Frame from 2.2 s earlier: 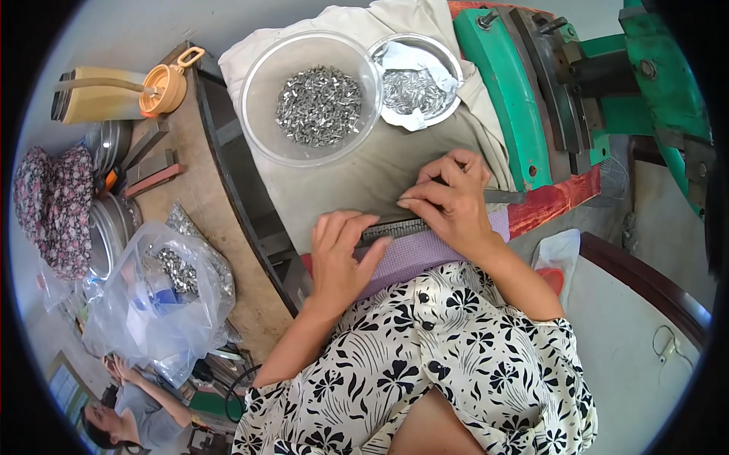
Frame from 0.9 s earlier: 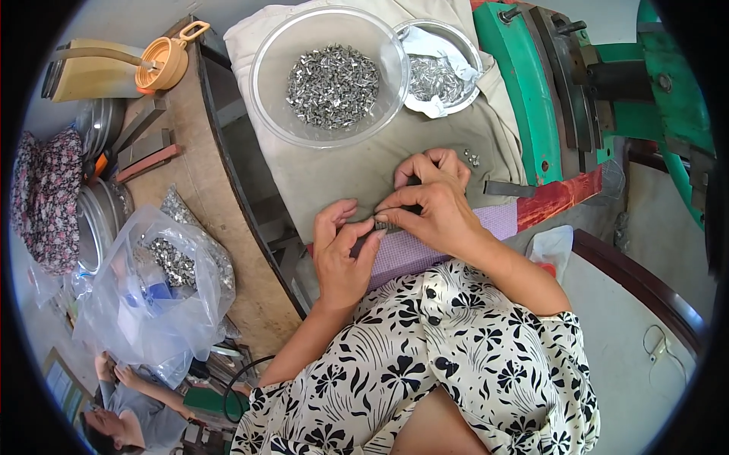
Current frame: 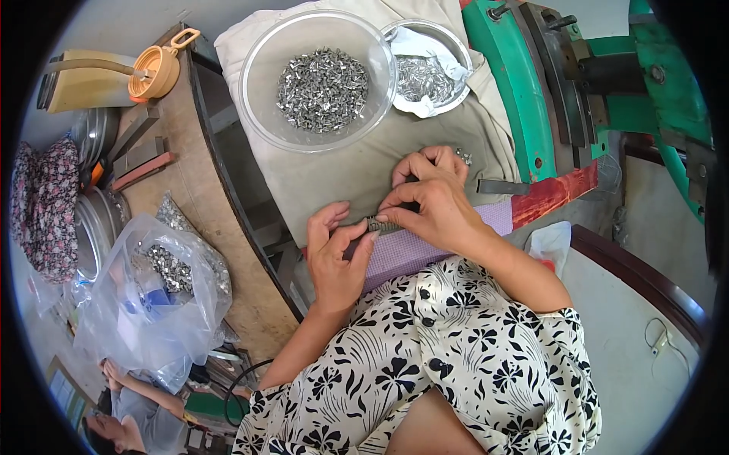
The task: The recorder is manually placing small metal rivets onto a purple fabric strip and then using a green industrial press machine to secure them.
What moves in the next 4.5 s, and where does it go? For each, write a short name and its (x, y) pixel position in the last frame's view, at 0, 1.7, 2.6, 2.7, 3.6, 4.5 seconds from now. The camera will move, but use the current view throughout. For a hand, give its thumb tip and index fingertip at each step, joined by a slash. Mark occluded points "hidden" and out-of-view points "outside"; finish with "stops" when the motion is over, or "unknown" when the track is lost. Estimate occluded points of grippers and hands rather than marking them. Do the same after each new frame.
right hand: (384, 222)/(389, 211) (405, 218)/(407, 209) (409, 215)/(412, 207) (408, 214)/(415, 207) (391, 227)/(393, 209) (428, 213)/(430, 204)

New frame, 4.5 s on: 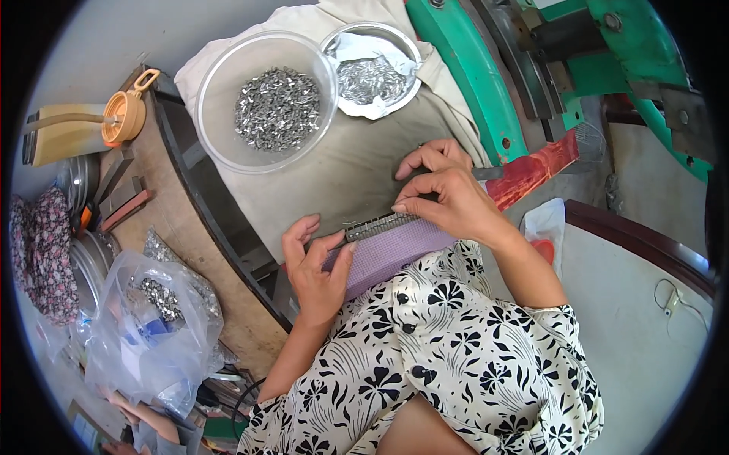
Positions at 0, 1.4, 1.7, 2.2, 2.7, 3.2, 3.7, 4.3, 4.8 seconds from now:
right hand: (401, 212)/(402, 203) (409, 218)/(409, 207) (416, 214)/(414, 205) (413, 208)/(420, 200) (419, 219)/(419, 208) (403, 224)/(403, 216) (415, 216)/(415, 210) (399, 186)/(394, 175) (378, 223)/(375, 215)

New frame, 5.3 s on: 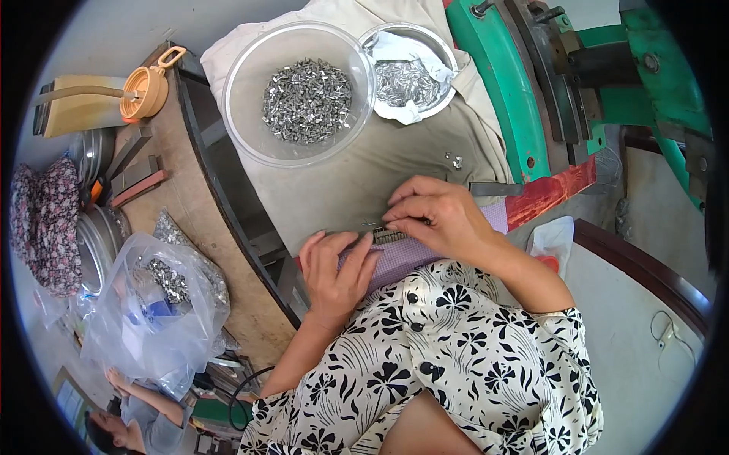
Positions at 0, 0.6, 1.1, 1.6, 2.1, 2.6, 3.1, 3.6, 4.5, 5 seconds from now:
thin metal pin: (370, 224) (366, 219) (362, 215) (386, 200) (416, 198) (355, 229) (371, 219) (399, 198) (369, 233) hidden
left hand: (371, 256)/(371, 239) (359, 240)/(359, 227) (354, 222)/(349, 219) (382, 205)/(374, 206) (402, 201)/(398, 202) (345, 234)/(344, 224) (364, 228)/(358, 220) (390, 204)/(389, 209) (359, 241)/(351, 232) (370, 252)/(357, 236)
right hand: (396, 228)/(390, 218) (387, 217)/(386, 211) (425, 225)/(427, 218) (422, 224)/(421, 214) (433, 209)/(433, 201) (431, 225)/(432, 216) (432, 226)/(433, 217) (406, 212)/(402, 197) (432, 224)/(436, 216) (443, 222)/(444, 210)

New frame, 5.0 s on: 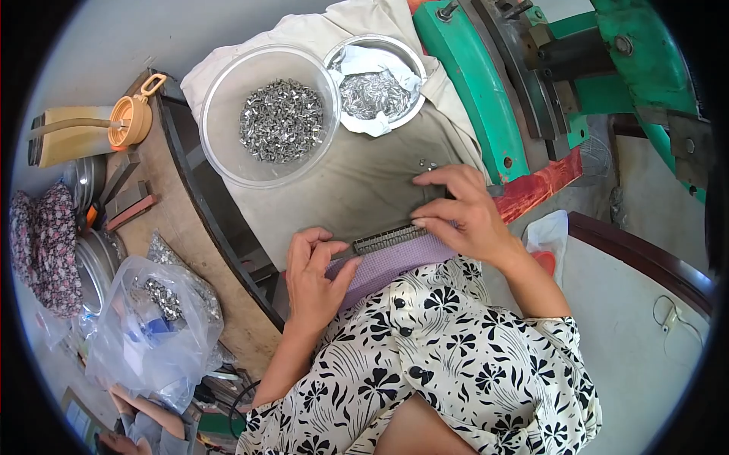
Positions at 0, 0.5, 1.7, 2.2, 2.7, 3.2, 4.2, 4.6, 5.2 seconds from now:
dark metal jig strip with a row of small metal pieces: (384, 239) (386, 239) (386, 241) (388, 239) (377, 240) (385, 234) (522, 194) (568, 151) (555, 125)
flat dark steel bar: (493, 191) (493, 191) (472, 192) (483, 205) (382, 250) (392, 239) (571, 202) (596, 157) (595, 133)
left hand: (354, 262)/(340, 248) (356, 264)/(343, 247) (357, 266)/(350, 253) (357, 264)/(347, 249) (358, 258)/(346, 257) (360, 258)/(349, 249) (464, 181)/(483, 162) (530, 118)/(545, 109) (520, 161)/(550, 143)
right hand: (422, 228)/(423, 217) (432, 243)/(426, 233) (489, 208)/(495, 188) (489, 222)/(496, 204) (420, 248)/(412, 232) (429, 239)/(426, 219) (525, 210)/(538, 194) (561, 179)/(572, 170) (541, 168)/(553, 155)

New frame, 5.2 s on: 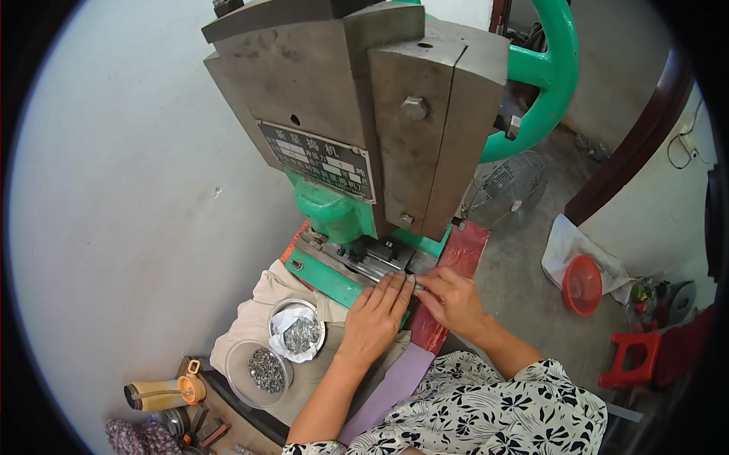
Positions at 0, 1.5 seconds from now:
left hand: (396, 308)/(404, 278) (399, 287)/(348, 259)
right hand: (418, 293)/(417, 279) (572, 82)/(555, 75)

